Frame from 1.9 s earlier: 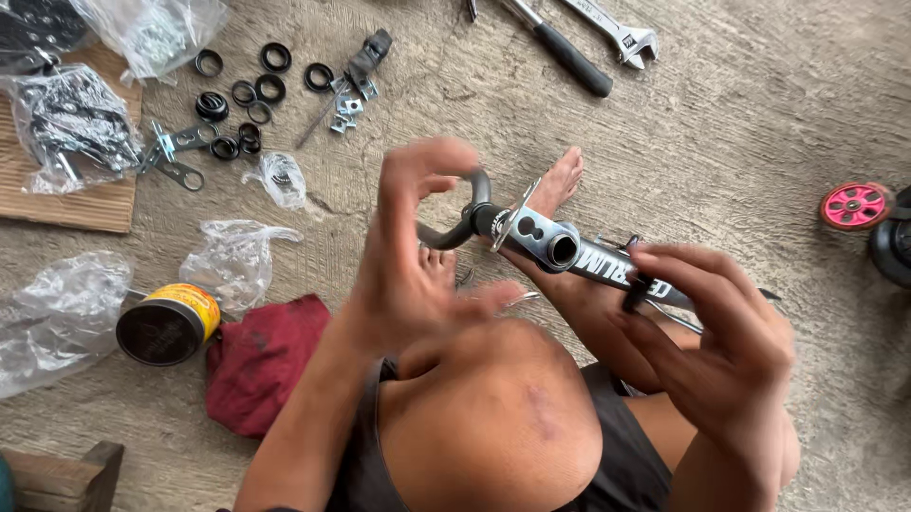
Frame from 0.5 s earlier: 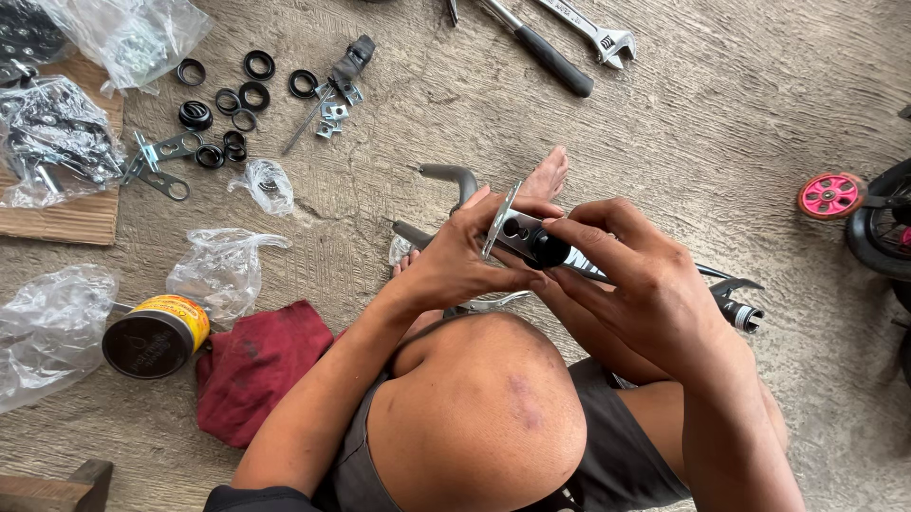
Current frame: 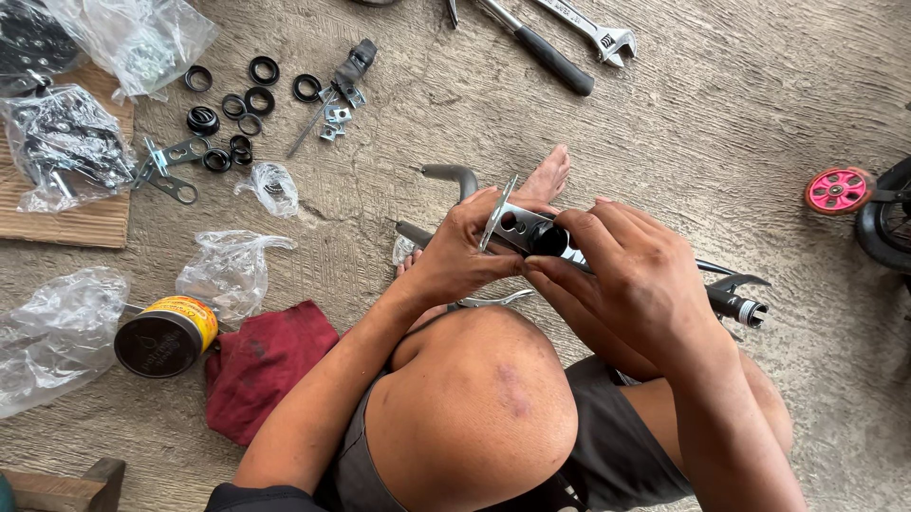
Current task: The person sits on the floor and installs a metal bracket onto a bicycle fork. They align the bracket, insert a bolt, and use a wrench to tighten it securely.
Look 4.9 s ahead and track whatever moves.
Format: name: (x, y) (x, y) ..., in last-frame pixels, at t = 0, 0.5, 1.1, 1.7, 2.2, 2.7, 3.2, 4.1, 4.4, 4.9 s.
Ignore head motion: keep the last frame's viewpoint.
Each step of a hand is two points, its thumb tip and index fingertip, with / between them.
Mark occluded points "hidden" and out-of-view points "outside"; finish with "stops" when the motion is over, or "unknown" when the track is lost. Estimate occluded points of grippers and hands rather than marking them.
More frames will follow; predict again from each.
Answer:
black bicycle frame with fork: (572, 256) (567, 255) (566, 256) (560, 256) (525, 227) (547, 199) (545, 199) (569, 206) (572, 228) (559, 211)
silver metal bracket: (510, 222) (508, 219) (508, 219) (509, 220) (513, 213) (573, 145) (559, 141) (589, 139) (600, 175) (563, 154)
left hand: (540, 274)/(549, 216) (543, 267)/(551, 215) (538, 266)/(547, 215) (534, 271)/(540, 217) (486, 238)/(460, 174) (504, 204)/(483, 177) (498, 216)/(483, 201) (506, 225)/(493, 216) (512, 234)/(500, 225) (506, 225)/(486, 205)
right hand: (531, 275)/(554, 229) (527, 268)/(562, 235) (532, 273)/(563, 244) (529, 275)/(579, 249) (546, 254)/(587, 224) (584, 209)/(623, 179) (579, 192)/(616, 171) (613, 178)/(653, 199) (597, 229)/(634, 200) (584, 177)/(630, 211)

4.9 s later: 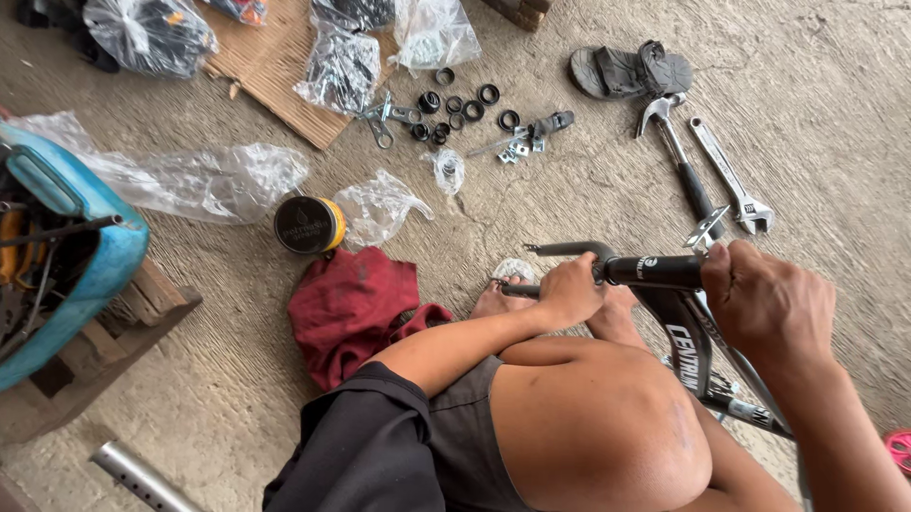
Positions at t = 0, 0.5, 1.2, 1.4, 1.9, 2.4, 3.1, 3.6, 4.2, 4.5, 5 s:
black bicycle frame with fork: (669, 282) (653, 267) (652, 349) (659, 349) (620, 255) (626, 214) (626, 216) stops
silver metal bracket: (707, 229) (692, 232) (651, 267) (642, 262) (630, 222) (693, 206) (680, 210) (681, 210) (689, 212) stops
left hand: (604, 282)/(595, 260) (610, 265)/(602, 244) (501, 260)/(498, 207) (491, 230)/(497, 168) (596, 242)/(606, 202) (573, 208)/(592, 181) (588, 200)/(597, 188) (588, 201)/(598, 188) (588, 205)/(595, 197) stops
right hand: (720, 249)/(741, 298) (696, 249)/(724, 240) (642, 299)/(677, 251) (619, 303)/(661, 245) (614, 244)/(667, 199) (647, 218)/(669, 181) (648, 220)/(669, 188) (647, 221)/(669, 195) (643, 223)/(669, 187) (638, 218)/(665, 184) (647, 226)/(671, 190)

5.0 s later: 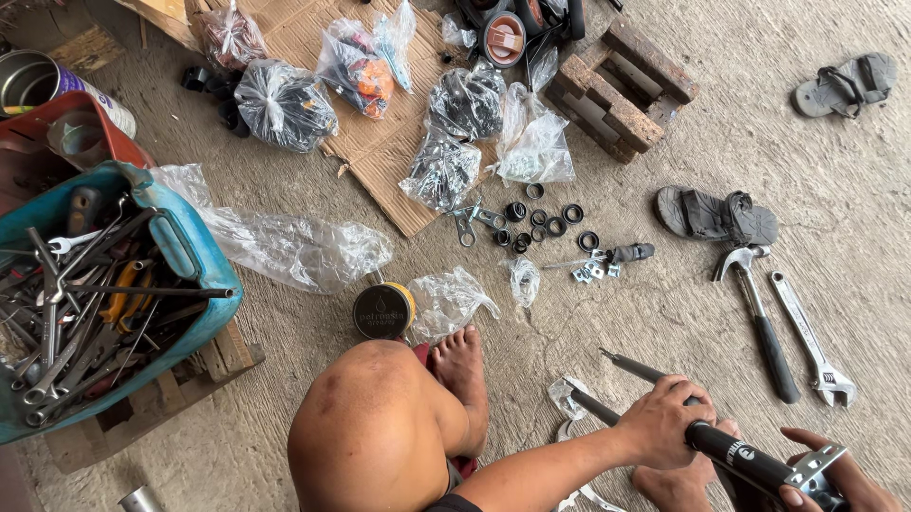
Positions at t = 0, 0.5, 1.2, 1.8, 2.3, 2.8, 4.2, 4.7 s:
black bicycle frame with fork: (743, 458) (743, 459) (748, 464) outside outside (740, 511) outside outside
silver metal bracket: (814, 468) (814, 468) (818, 470) outside outside outside outside outside
left hand: (705, 437)/(709, 427) (705, 439)/(711, 428) (712, 439)/(715, 427) (691, 458)/(695, 445) (686, 463)/(693, 450) (687, 453)/(689, 445) (684, 456)/(684, 448) (679, 458)/(700, 419)
right hand: (763, 469)/(787, 424) (763, 469)/(788, 425) (771, 485)/(805, 436) outside outside outside outside outside

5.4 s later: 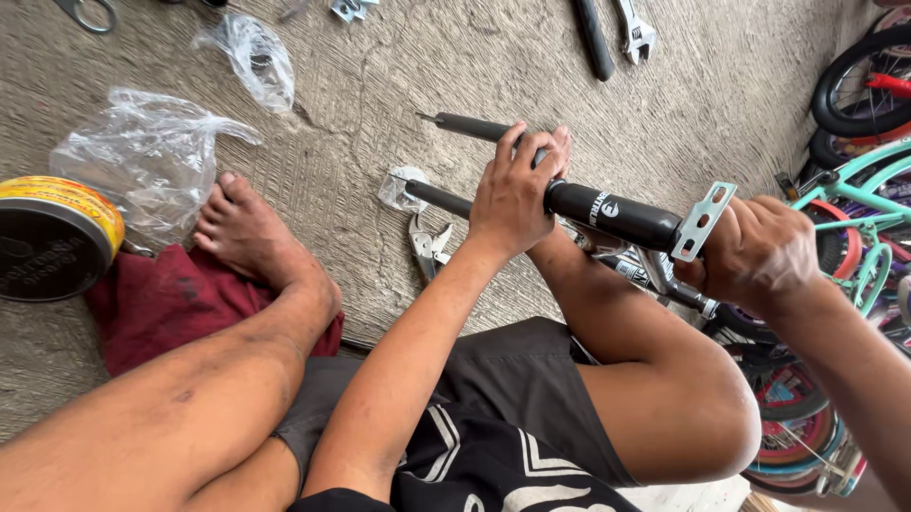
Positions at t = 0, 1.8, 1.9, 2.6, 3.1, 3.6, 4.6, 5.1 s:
black bicycle frame with fork: (623, 225) (610, 226) (609, 225) (619, 246) (600, 245) (582, 250) (620, 247) (626, 224)
silver metal bracket: (703, 220) (533, 242) (524, 226) (528, 191) (486, 194) (472, 200) (521, 177) (568, 185)
black headset locknut: hidden (571, 260) (561, 245) (560, 213) (515, 223) (495, 232) (550, 204) (600, 210)
adjustable wrench: (633, 26) hidden hidden (807, 321) (669, 350) (670, 361) (709, 410) (685, 256)
left hand: (554, 182)/(567, 136) (551, 153)/(550, 144) (552, 157)/(549, 148) (557, 184)/(560, 173) (544, 158)/(536, 154) (533, 174)/(524, 159) (559, 191)/(565, 175) (560, 178)/(570, 160)

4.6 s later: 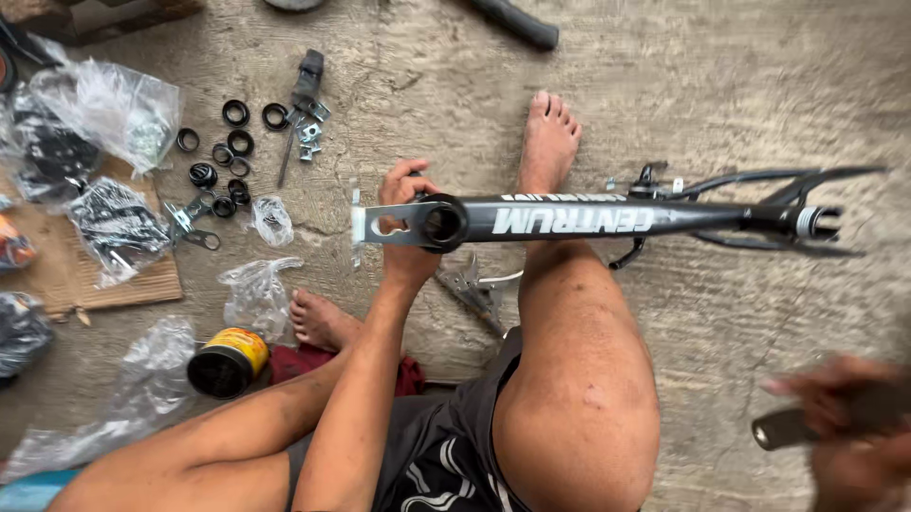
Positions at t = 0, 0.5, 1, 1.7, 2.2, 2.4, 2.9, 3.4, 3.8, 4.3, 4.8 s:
black bicycle frame with fork: (576, 219) (531, 202) (574, 210) (575, 209) (565, 218) (556, 224) (554, 221) (521, 209) (544, 211) (547, 208) (508, 206)
silver metal bracket: (382, 225) (441, 201) (473, 201) (481, 197) (462, 196) (458, 197) (450, 189) (445, 188) (446, 188) (447, 184) (337, 196)
black headset locknut: (443, 225) (492, 203) (514, 195) (520, 194) (500, 195) (495, 196) (487, 189) (482, 187) (482, 187) (484, 184) (394, 193)
adjustable wrench: (833, 415) (611, 203) (586, 145) (565, 66) (686, 287) (630, 334) (553, 416) (406, 397) (378, 402) (380, 418) (261, 356)
left hand: (452, 205)/(434, 193) (433, 199)/(423, 181) (431, 193)/(426, 186) (432, 194)/(427, 186) (424, 198)/(418, 190) (417, 204)/(413, 193) (417, 201)/(411, 190) (409, 197)/(402, 182) (411, 193)/(403, 182) (413, 196)/(405, 183) (397, 181)/(390, 153)
right hand: (902, 384)/(824, 342) (587, 216)/(607, 215) (543, 173)/(613, 160) (509, 137)/(582, 85) (663, 251)/(635, 245) (613, 314)/(594, 312) (584, 380)/(526, 361) (419, 393)/(395, 366) (382, 409)/(370, 363) (376, 397)/(367, 380) (266, 402)/(261, 312)

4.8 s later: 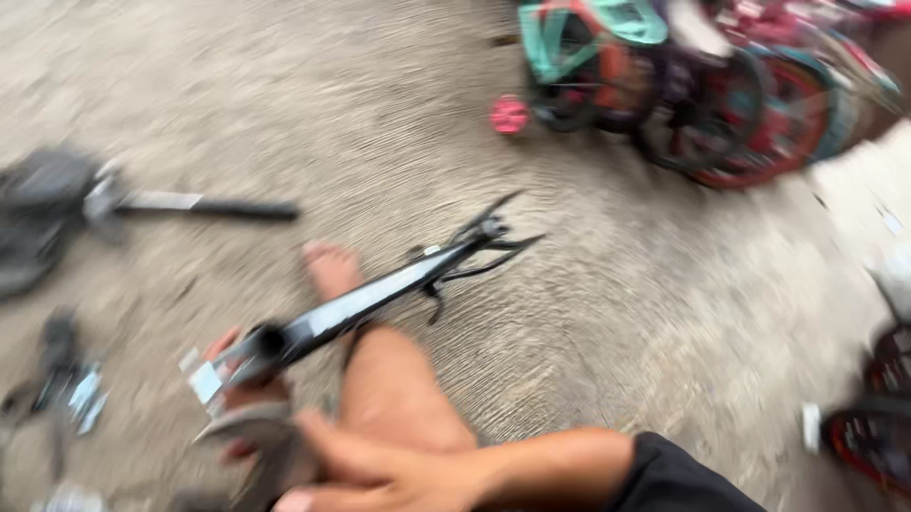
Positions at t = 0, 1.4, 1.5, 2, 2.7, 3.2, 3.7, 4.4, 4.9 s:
black bicycle frame with fork: (363, 299) (386, 289) (386, 290) (355, 304) (393, 286) (391, 296) (375, 296) (364, 302) (395, 283)
silver metal bracket: (211, 377) (268, 344) (270, 345) (280, 346) (282, 350) (286, 349) stops
black headset locknut: (266, 343) (306, 322) (306, 322) (318, 323) (324, 324) stops
adjustable wrench: (263, 462) (360, 487) (395, 461) (395, 268) (325, 240) (372, 285) (444, 275) (426, 288) (340, 243)
left hand: (263, 333)/(247, 312) (269, 353)/(245, 334) (272, 354)/(245, 334) (266, 345)/(255, 340) (271, 348)/(260, 343) (274, 347)/(261, 345) (275, 349)/(262, 344) (279, 346)/(265, 343) (271, 343)/(262, 344)
right hand: (291, 490)/(240, 434) (367, 474)/(311, 435) (406, 438)/(376, 436) (324, 261)/(372, 292) (266, 307)/(303, 284) (316, 289)/(345, 284) (411, 257)/(411, 261) (376, 250)/(360, 278) (273, 287)/(321, 287)

